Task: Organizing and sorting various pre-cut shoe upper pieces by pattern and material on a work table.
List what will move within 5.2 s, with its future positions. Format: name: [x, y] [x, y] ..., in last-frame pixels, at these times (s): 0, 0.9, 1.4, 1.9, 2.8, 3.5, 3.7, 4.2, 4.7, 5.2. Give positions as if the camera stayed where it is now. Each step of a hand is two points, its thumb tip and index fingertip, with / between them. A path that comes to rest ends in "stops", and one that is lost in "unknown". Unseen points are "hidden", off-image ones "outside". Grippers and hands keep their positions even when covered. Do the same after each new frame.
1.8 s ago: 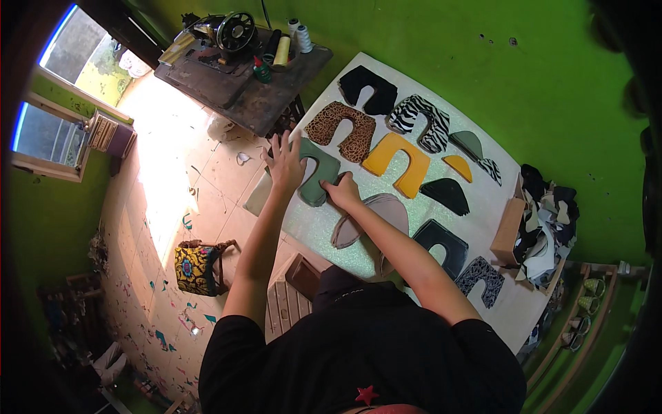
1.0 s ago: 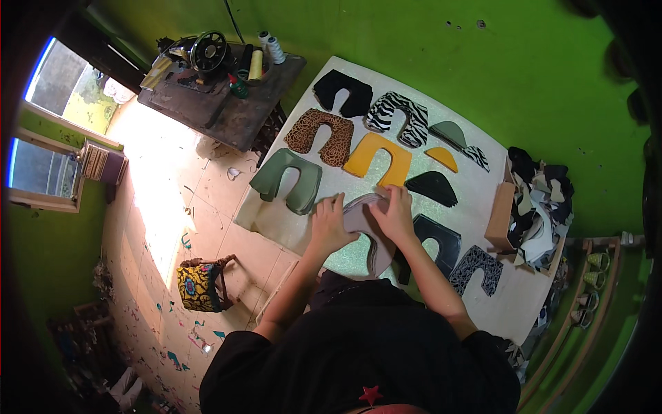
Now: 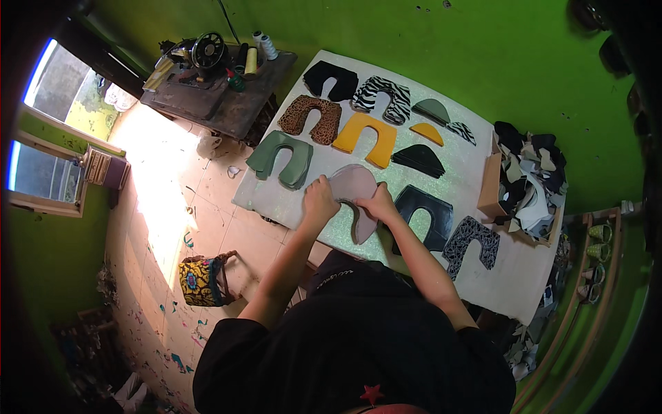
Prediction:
stack of glossy dark blue uppers: [425, 203] [427, 202] [421, 202] [415, 201] [409, 198] stops
black web-patterned upper stack: [476, 232] [476, 232] [476, 232] [476, 232] [475, 231] [483, 239] [501, 255] stops
pale blue U-shaped upper: hidden hidden hidden hidden hidden hidden hidden [527, 222] [529, 218] [551, 225]
left hand: [334, 202]/[323, 184] [406, 221]/[407, 192] [399, 213]/[398, 182] [396, 203]/[405, 180] [455, 253]/[461, 215] [467, 238]/[477, 211] [496, 237]/[509, 217] [521, 255]/[529, 239] [518, 232]/[509, 211] [517, 218]/[525, 212]
right hand: [355, 201]/[377, 188] [432, 220]/[455, 217] [423, 221]/[444, 218] [426, 227]/[438, 216] [468, 250]/[486, 249] [501, 240]/[508, 236] [537, 236]/[542, 231] [537, 223]/[535, 215] [537, 217]/[537, 213] [565, 216]/[565, 216]

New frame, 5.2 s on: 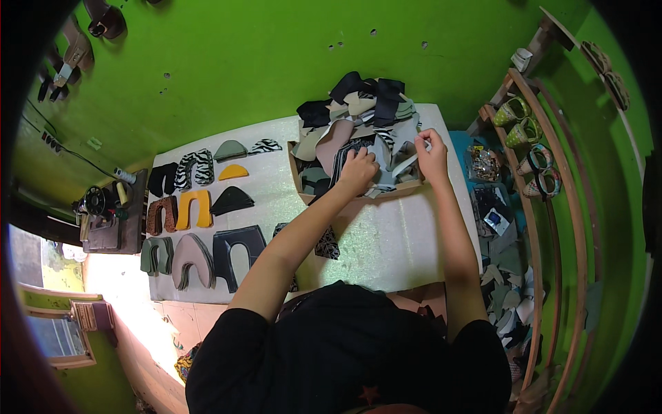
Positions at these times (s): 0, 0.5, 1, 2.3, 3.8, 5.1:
pale blue U-shaped upper: [405, 161] [415, 143] [428, 151] [402, 163] [376, 236] [358, 224]
pale upper with pinkish backing: hidden [386, 177] [364, 148] [350, 218] [344, 246] [329, 248]
left hand: [369, 181]/[374, 169] [380, 157]/[372, 156] [367, 150]/[365, 143] [344, 222]/[350, 220] [361, 235]/[358, 224] [335, 226]/[341, 232]
right hand: [417, 137]/[419, 137] [433, 146]/[437, 138] [426, 139]/[429, 130] [411, 164]/[415, 163] [363, 217]/[368, 212] [373, 217]/[367, 219]

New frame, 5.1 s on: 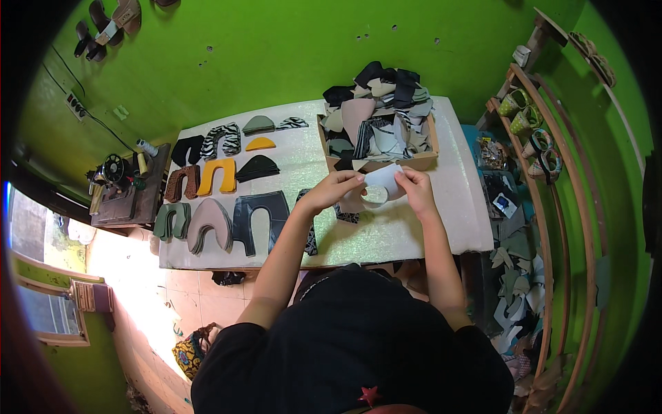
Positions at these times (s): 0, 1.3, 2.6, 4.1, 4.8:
pale blue U-shaped upper: [382, 180] [388, 191] [389, 205] stops
bunch of black web-patterned uppers: [363, 140] [363, 140] [363, 140] [362, 130] [359, 127]
left hand: [362, 177]/[366, 187] [369, 192]/[374, 185] [343, 144]/[341, 137] [354, 147]/[351, 140] [354, 149]/[349, 141]
right hand: [395, 174]/[390, 177] [407, 191]/[407, 181] [403, 191]/[409, 178] [366, 151]/[373, 146] [359, 148]/[370, 141]

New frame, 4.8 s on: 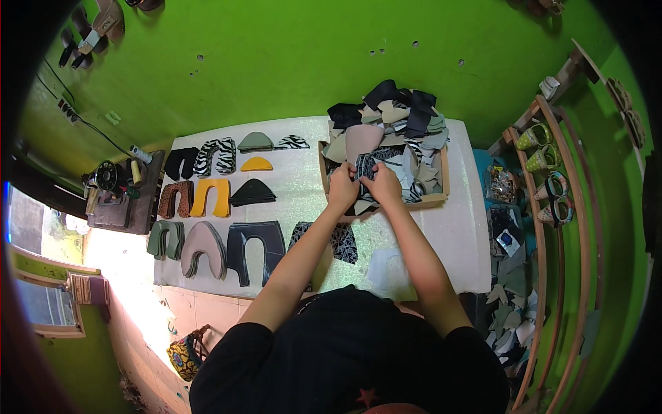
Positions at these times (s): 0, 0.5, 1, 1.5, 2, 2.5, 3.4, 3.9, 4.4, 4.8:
bunch of white uppers: hidden hidden [387, 165] [413, 146] [439, 90] [420, 127] [395, 187] stops
bunch of black web-patterned uppers: [365, 168] [365, 169] [366, 169] [372, 162] [377, 153] [368, 159] [326, 169] [280, 202] [277, 206] [285, 209]
left hand: [358, 179]/[352, 170] [358, 182]/[351, 168] [357, 181]/[360, 174] [360, 171]/[358, 165] [362, 153]/[363, 147] [337, 177]/[343, 171] [304, 187]/[325, 188] [242, 205]/[282, 210] [223, 202]/[282, 213] [244, 227]/[287, 221]
right hand: [363, 179]/[376, 170] [376, 175]/[379, 167] [381, 172]/[384, 169] [427, 137]/[430, 135] [455, 108]/[457, 107] [429, 136]/[432, 132] [337, 213]/[339, 197] [303, 202]/[311, 170] [311, 194]/[318, 184] [305, 211]/[320, 183]

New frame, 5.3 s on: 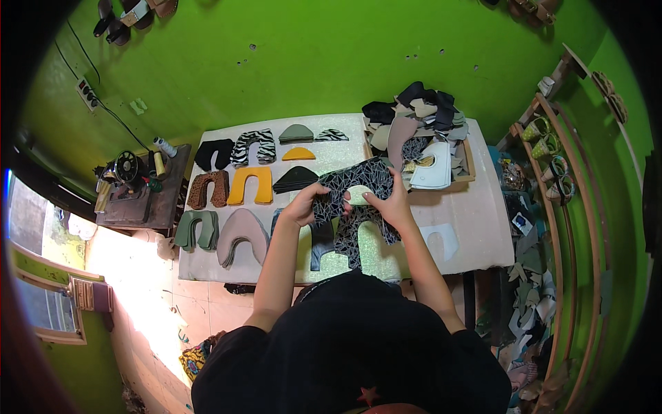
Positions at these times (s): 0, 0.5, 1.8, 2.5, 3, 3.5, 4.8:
bunch of black web-patterned uppers: [356, 178] [358, 187] [369, 210] [367, 214] [370, 214] [371, 214] [387, 213]
left hand: [326, 190]/[347, 190] [334, 192]/[343, 194] [351, 218]/[355, 216] [342, 223]/[337, 210] [343, 224]/[343, 214] [357, 229]/[357, 222] [414, 172]/[417, 168]
right hand: [365, 195]/[387, 169] [385, 197]/[393, 183] [382, 223]/[403, 202] [380, 229]/[399, 212] [396, 224]/[399, 215] [398, 225]/[403, 215] [431, 173]/[439, 161]

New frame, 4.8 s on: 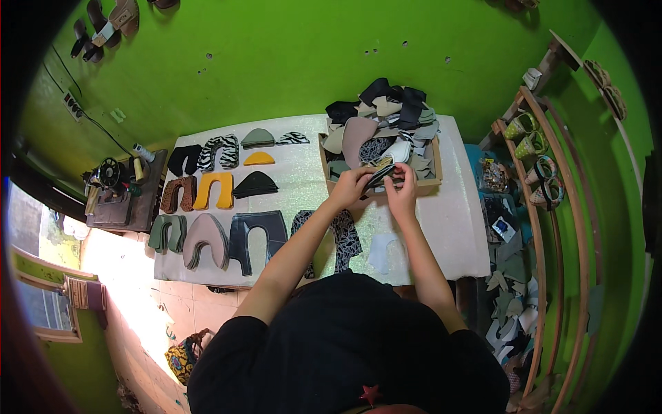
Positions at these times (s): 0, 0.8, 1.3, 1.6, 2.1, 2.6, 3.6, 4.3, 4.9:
bunch of white uppers: [394, 158] [395, 163] [390, 160] [389, 142] [442, 97] [414, 105] hidden hidden hidden
bunch of black web-patterned uppers: [373, 149] [373, 149] [373, 149] [360, 154] [343, 147] [381, 137] [318, 145] [293, 193] [307, 202]
left hand: [370, 176]/[374, 172] [371, 181]/[374, 172] [372, 177]/[375, 166] [360, 161]/[364, 156] [324, 161]/[317, 153] [336, 157]/[329, 146] [279, 180]/[296, 166] [255, 195]/[276, 197] [273, 201]/[291, 206]
right hand: [388, 177]/[396, 164] [394, 184]/[401, 180] [396, 175]/[404, 170] [401, 147]/[409, 142] [451, 111]/[462, 113] [426, 118]/[441, 116] [342, 169]/[361, 139] [340, 183]/[310, 195] [329, 227]/[333, 208]

